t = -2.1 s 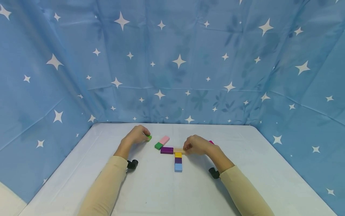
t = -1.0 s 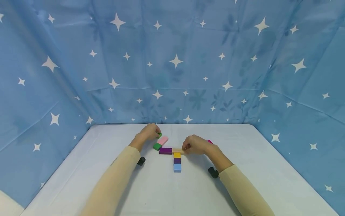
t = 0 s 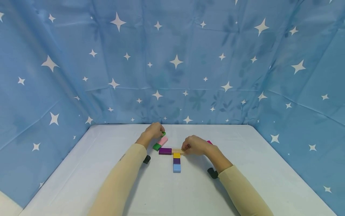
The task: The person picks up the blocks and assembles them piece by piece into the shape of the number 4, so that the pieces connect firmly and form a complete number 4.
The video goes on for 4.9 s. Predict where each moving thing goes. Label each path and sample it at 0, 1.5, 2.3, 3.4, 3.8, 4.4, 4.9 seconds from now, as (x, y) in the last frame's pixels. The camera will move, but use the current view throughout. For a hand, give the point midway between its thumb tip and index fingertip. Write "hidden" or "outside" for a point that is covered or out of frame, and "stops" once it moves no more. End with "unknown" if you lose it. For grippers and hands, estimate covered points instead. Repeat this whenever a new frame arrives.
left hand: (166, 133) (171, 134) (171, 135) (172, 136) (172, 136) (173, 133) (175, 139)

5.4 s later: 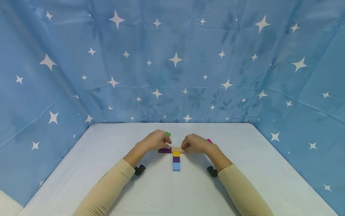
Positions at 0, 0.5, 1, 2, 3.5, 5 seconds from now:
right hand: (185, 152) (185, 152) (185, 151) (186, 145) (201, 140) (205, 145)

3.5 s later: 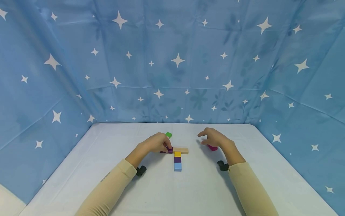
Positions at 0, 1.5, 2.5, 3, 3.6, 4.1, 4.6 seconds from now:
magenta rectangular block: (211, 146) (209, 145) (200, 146) (196, 145) (194, 144) (192, 144) (189, 144)
right hand: (202, 141) (207, 146) (201, 145) (196, 144) (194, 143) (192, 143) (190, 144)

